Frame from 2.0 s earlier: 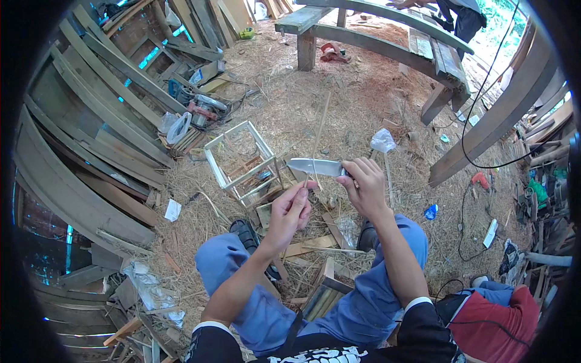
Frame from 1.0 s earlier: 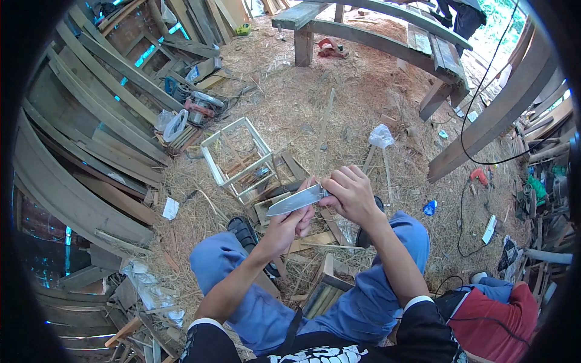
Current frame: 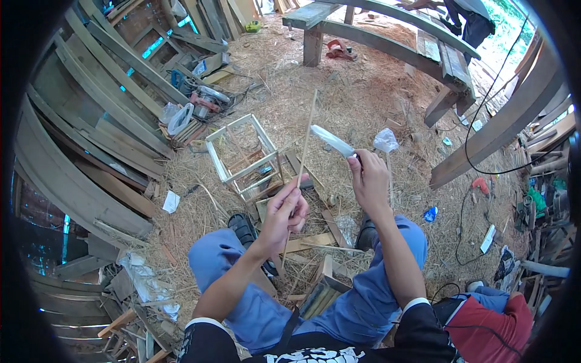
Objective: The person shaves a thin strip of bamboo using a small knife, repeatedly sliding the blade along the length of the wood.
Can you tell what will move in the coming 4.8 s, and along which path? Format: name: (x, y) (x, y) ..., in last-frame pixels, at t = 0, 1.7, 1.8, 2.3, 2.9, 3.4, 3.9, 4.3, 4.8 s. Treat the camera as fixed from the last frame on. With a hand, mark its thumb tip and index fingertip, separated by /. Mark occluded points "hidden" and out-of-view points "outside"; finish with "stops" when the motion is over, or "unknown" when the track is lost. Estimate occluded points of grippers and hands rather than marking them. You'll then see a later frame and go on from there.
small steel knife: (340, 146) (357, 141) (358, 142) (314, 184) (369, 147) (368, 137) (313, 179) (306, 193) (311, 197)
thin bamboo strip: (301, 168) (303, 173) (303, 172) (316, 168) (316, 182) (311, 182) (312, 161) (317, 167) (328, 167)
left hand: (296, 192)/(305, 176) (294, 197)/(301, 183) (299, 192)/(305, 179) (313, 189)/(320, 190) (304, 203)/(310, 187) (293, 208)/(299, 192) (296, 193)/(303, 180) (310, 195)/(316, 176) (314, 203)/(318, 182)
right hand: (351, 159)/(356, 158) (365, 153)/(369, 155) (364, 154)/(367, 157) (322, 192)/(331, 181) (371, 157)/(381, 155) (365, 156)/(372, 154) (327, 183)/(336, 178) (313, 202)/(324, 187) (318, 207)/(332, 190)

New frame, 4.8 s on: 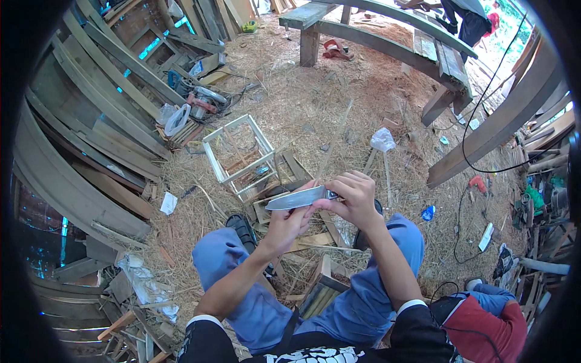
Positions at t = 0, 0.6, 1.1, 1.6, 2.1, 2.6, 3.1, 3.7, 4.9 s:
small steel knife: (307, 197) (341, 159) (340, 149) (316, 179) (346, 145) (388, 141) (338, 168) (328, 166) (304, 185)
thin bamboo strip: (323, 167) (319, 172) (317, 170) (322, 166) (304, 180) (308, 182) (290, 197) (258, 129) (314, 161)
left hand: (310, 203)/(313, 182) (299, 206)/(306, 193) (298, 207)/(307, 193) (296, 207)/(304, 195) (296, 193)/(304, 183) (303, 187)/(307, 183) (305, 198)/(303, 190) (300, 187)/(298, 178) (300, 188)/(307, 176)
right hand: (314, 208)/(328, 190) (342, 170)/(356, 167) (341, 165)/(353, 165) (327, 179)/(344, 180) (349, 157)/(357, 167) (370, 147)/(374, 157) (340, 178)/(348, 170) (319, 179)/(319, 192) (310, 193)/(321, 179)

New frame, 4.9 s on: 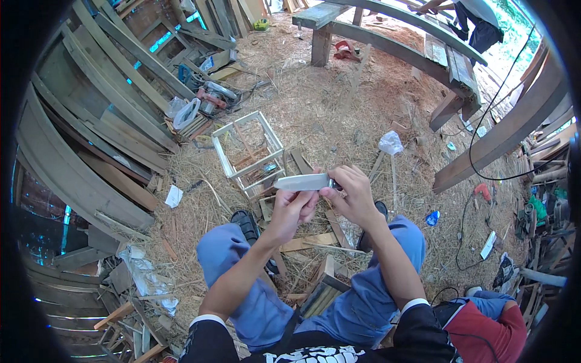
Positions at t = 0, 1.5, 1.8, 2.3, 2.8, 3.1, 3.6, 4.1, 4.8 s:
small steel knife: (314, 182) (318, 189) (345, 165) (367, 149) (366, 159) (361, 159) (337, 175) (328, 182) (333, 189)
thin bamboo strip: (325, 159) (336, 145) (342, 149) (340, 154) (354, 167) (348, 163) (343, 152) (346, 151) (340, 170)
left hand: (310, 185)/(317, 173) (310, 191)/(316, 173) (314, 196)/(323, 178) (304, 207)/(313, 189) (306, 211)/(314, 200) (312, 203)/(318, 200) (316, 191)/(319, 177) (321, 190)/(325, 173) (307, 203)/(311, 188)
right hand: (320, 190)/(331, 178) (322, 198)/(337, 184) (345, 176)/(362, 168) (356, 169)/(369, 165) (368, 166)/(382, 164) (358, 169)/(374, 166) (340, 184)/(355, 174) (336, 190)/(351, 177) (349, 187)/(362, 180)

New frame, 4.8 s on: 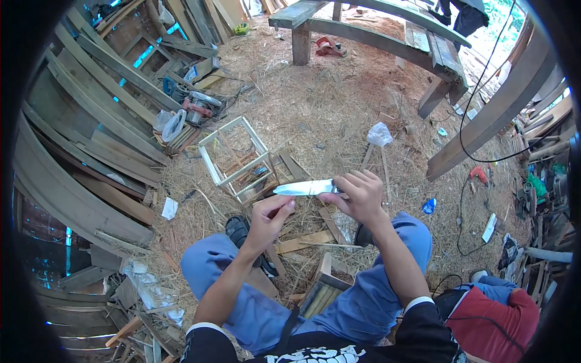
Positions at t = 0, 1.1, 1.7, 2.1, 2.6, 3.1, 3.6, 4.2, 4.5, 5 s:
small steel knife: (316, 188) (318, 170) (303, 193) (316, 182) (295, 200) (316, 179) (300, 191) (342, 137) (302, 189) (335, 145)
thin bamboo strip: (322, 168) (307, 158) (314, 161) (312, 165) (312, 163) (305, 161) (305, 165) (306, 171) (315, 168) (296, 167)
right hand: (332, 183)/(345, 175) (323, 178)/(339, 173) (311, 199)/(324, 186) (325, 187)/(337, 181) (303, 209)/(316, 194) (318, 189)/(336, 179) (313, 189)/(328, 178) (333, 164)/(345, 162) (315, 188)/(328, 181) (341, 158)/(350, 160)

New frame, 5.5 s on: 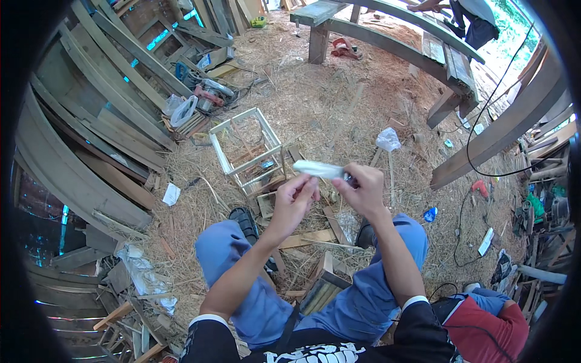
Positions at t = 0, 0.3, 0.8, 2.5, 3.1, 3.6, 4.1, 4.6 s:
small steel knife: (329, 171) (320, 189) (368, 150) (336, 171) (342, 170) (362, 148) (385, 131) (327, 180)
thin bamboo strip: (325, 154) (337, 160) (333, 164) (345, 161) (331, 170) (320, 164) (328, 172) (330, 159)
left hand: (310, 181)/(316, 165) (318, 194)/(323, 174) (312, 198)/(322, 183) (321, 195)/(327, 194) (309, 200)/(316, 191) (301, 198)/(308, 189) (307, 203)/(314, 195) (314, 187)/(321, 189)
right hand: (331, 180)/(346, 177) (323, 198)/(340, 186) (366, 162)/(384, 165) (333, 188)/(350, 179) (340, 183)/(361, 178) (359, 160)/(377, 162) (378, 151)/(389, 156) (330, 189)/(345, 184)

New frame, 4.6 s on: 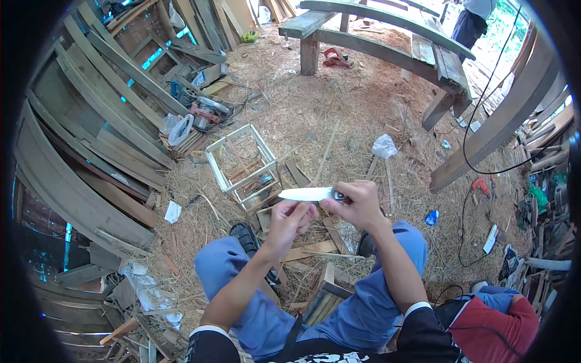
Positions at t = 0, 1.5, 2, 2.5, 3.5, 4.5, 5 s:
small steel knife: (318, 194) (313, 198) (393, 143) (309, 198) (361, 166) (328, 196) (380, 151)
thin bamboo strip: (320, 172) (325, 170) (324, 192) (321, 172) (311, 187) (327, 177) (325, 194)
left hand: (306, 202)/(313, 203) (309, 205)/(316, 197) (307, 225)/(315, 208) (308, 202)/(313, 190) (303, 205)/(307, 191) (314, 207)/(319, 189) (311, 215)/(318, 198)
right hand: (321, 203)/(336, 196) (317, 207)/(329, 195) (391, 153)/(397, 161) (316, 206)/(329, 197) (362, 177)/(374, 180) (331, 205)/(350, 193) (375, 165)/(393, 172)

